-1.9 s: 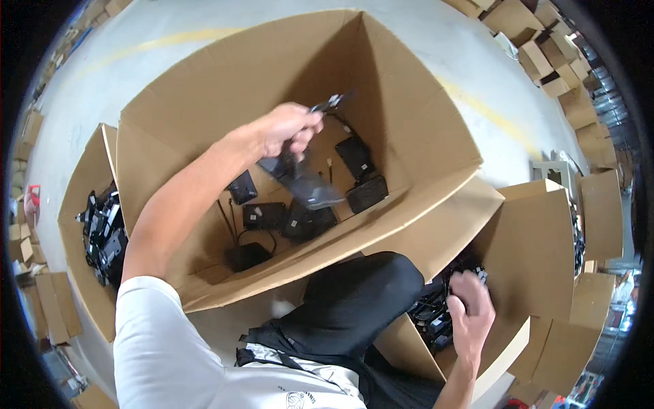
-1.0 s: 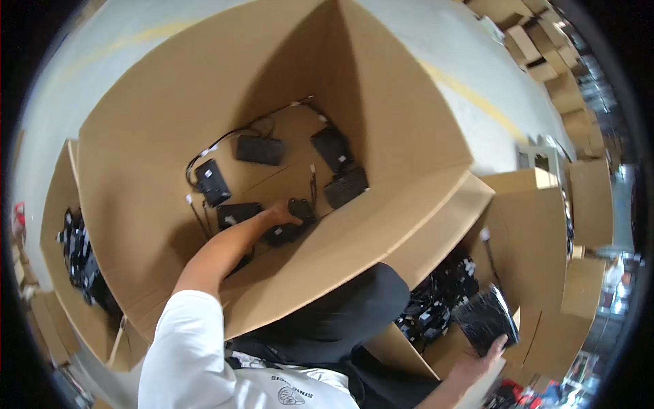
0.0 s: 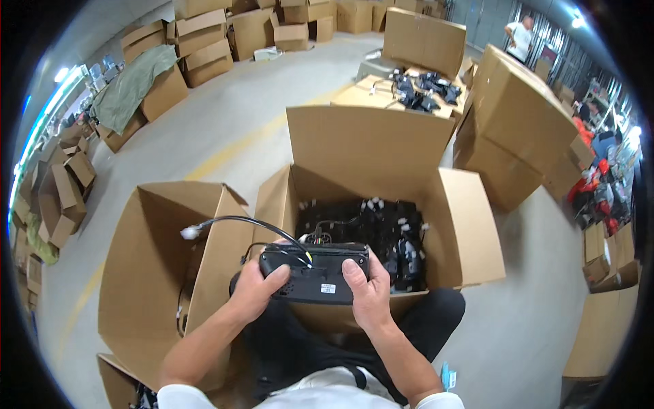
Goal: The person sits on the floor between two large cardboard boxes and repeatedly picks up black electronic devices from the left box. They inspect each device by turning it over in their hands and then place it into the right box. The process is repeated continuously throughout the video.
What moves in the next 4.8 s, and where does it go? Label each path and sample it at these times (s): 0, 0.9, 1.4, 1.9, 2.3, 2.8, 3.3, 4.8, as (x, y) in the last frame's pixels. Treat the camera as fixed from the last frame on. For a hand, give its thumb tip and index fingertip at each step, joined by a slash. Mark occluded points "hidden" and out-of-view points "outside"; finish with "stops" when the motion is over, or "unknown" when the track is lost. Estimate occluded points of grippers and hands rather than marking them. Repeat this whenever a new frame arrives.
black display unit with cable: (317, 247) (334, 292) (390, 261) hidden hidden hidden hidden hidden
black display unit with cable: (314, 276) (335, 266) (391, 277) (408, 284) hidden hidden hidden hidden
black display unit with cable: (227, 332) (227, 332) (227, 332) (227, 332) (242, 332) (198, 233) (341, 145) (345, 245)
black display unit with cable: hidden hidden hidden (245, 303) (245, 303) (245, 303) (264, 303) (348, 269)
left hand: (287, 270)/(287, 248) (317, 233)/(333, 242) (157, 240)/(162, 241) (208, 328)/(202, 330) (247, 343)/(234, 328) (205, 253)/(198, 235) (266, 311)/(253, 301) (281, 268)/(311, 260)
right hand: (347, 259)/(344, 253) (370, 282)/(362, 260) (393, 270)/(398, 252) (410, 282)/(414, 276) (402, 268)/(402, 262) (201, 236)/(202, 214) (343, 150)/(354, 134) (364, 260)/(367, 238)

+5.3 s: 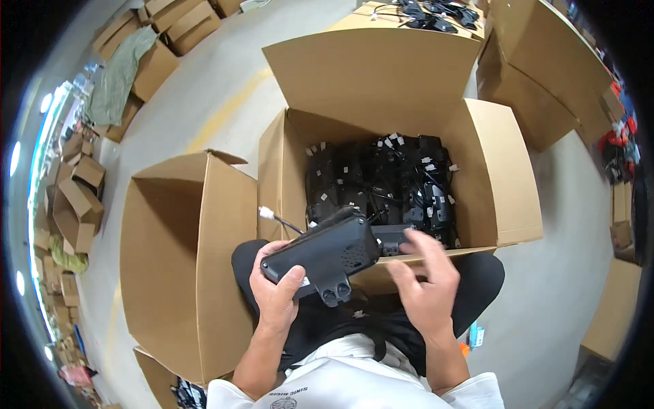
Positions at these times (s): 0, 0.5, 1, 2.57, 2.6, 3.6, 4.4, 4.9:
black display unit with cable: (319, 229) (333, 246) (339, 240) hidden hidden hidden hidden hidden
black display unit with cable: (322, 258) (337, 271) (341, 261) hidden hidden hidden hidden hidden
black display unit with cable: (225, 297) (225, 297) (225, 297) (225, 297) (225, 297) (226, 277) (226, 262) (227, 234)
black display unit with cable: (215, 259) (215, 259) (215, 259) (215, 259) (215, 259) (215, 259) (242, 264) (171, 232)
left hand: (303, 271)/(289, 244) (298, 263)/(310, 255) (334, 268)/(317, 247) (278, 306)/(266, 282) (254, 307)/(242, 286) (225, 283)/(223, 286) (250, 273)/(242, 265) (173, 247)/(168, 215)
right hand: (381, 268)/(408, 225) (347, 260)/(373, 230) (360, 252)/(376, 234) (457, 228)/(455, 216) (459, 227)/(456, 216) (483, 219)/(488, 204) (425, 203)/(431, 194) (230, 173)/(228, 174)

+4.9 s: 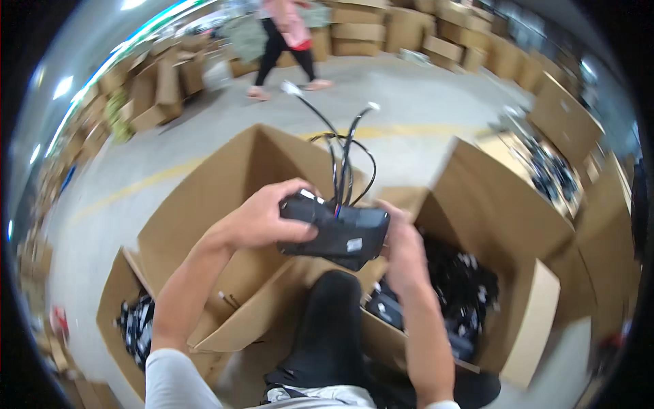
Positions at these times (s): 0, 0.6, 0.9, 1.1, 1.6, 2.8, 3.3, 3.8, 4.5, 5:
black display unit with cable: (353, 260) hidden hidden hidden hidden hidden hidden hidden hidden (396, 308)
black display unit with cable: (335, 230) (435, 358) (424, 354) (413, 344) (440, 343) (429, 341) (430, 340) (429, 340) (431, 337) (452, 324)
left hand: (312, 237)/(318, 204) (385, 350)/(375, 333) (374, 351)/(366, 332) (379, 333)/(375, 323) (385, 349)/(387, 335) (380, 348)/(390, 349) (379, 347)/(390, 347) (379, 342)/(391, 345) (382, 343)/(390, 338) (389, 320)/(382, 314)
right hand: (398, 220)/(383, 214) (419, 358)/(425, 343) (397, 365)/(400, 354) (409, 353)/(407, 345) (421, 349)/(435, 334) (429, 346)/(430, 333) (425, 348)/(430, 332) (424, 348)/(430, 332) (421, 344)/(427, 330) (439, 334)/(447, 323)

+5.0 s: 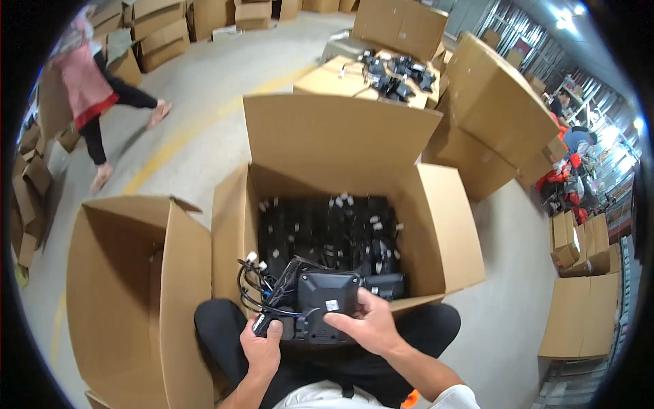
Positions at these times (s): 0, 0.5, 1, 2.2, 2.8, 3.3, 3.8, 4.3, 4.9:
black display unit with cable: (281, 302) (274, 266) (280, 262) (386, 254) (377, 253) (247, 287) (270, 336) (297, 317) (309, 315)
black display unit with cable: (328, 305) (401, 81) (383, 85) hidden hidden hidden hidden hidden hidden
black display unit with cable: hidden hidden hidden (219, 381) (216, 375) (104, 379) (288, 388) (310, 358) (324, 339)
left hand: (281, 319)/(273, 315) (256, 276)/(255, 270) (259, 277)/(258, 271) (187, 327)/(186, 328) (222, 365)/(219, 359) (155, 344)/(122, 308) (274, 381)/(236, 338) (288, 353)/(247, 319) (298, 344)/(273, 323)
right hand: (335, 309)/(339, 289) (418, 72)/(406, 73) (406, 68)/(403, 71) (383, 253)/(383, 247) (386, 255)/(385, 248) (257, 282)/(243, 277) (351, 312)/(316, 307) (337, 318)/(325, 318) (334, 330)/(338, 307)

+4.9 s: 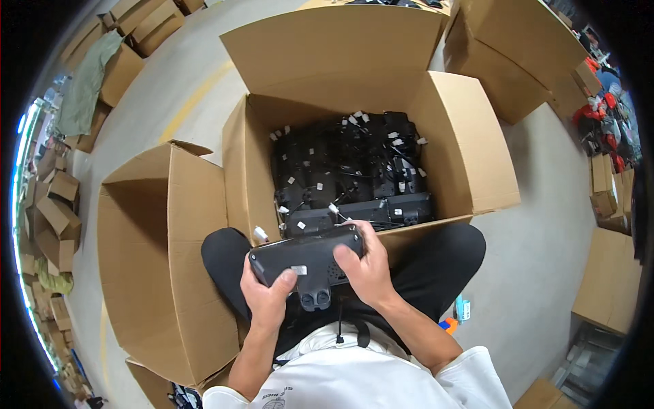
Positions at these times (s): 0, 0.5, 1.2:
black display unit with cable: (308, 261) (322, 265) (317, 281)
left hand: (289, 270)/(272, 249) (297, 253)/(314, 250) (325, 302)/(310, 263)
right hand: (329, 252)/(340, 228) (332, 283)/(333, 230) (343, 282)/(343, 237)

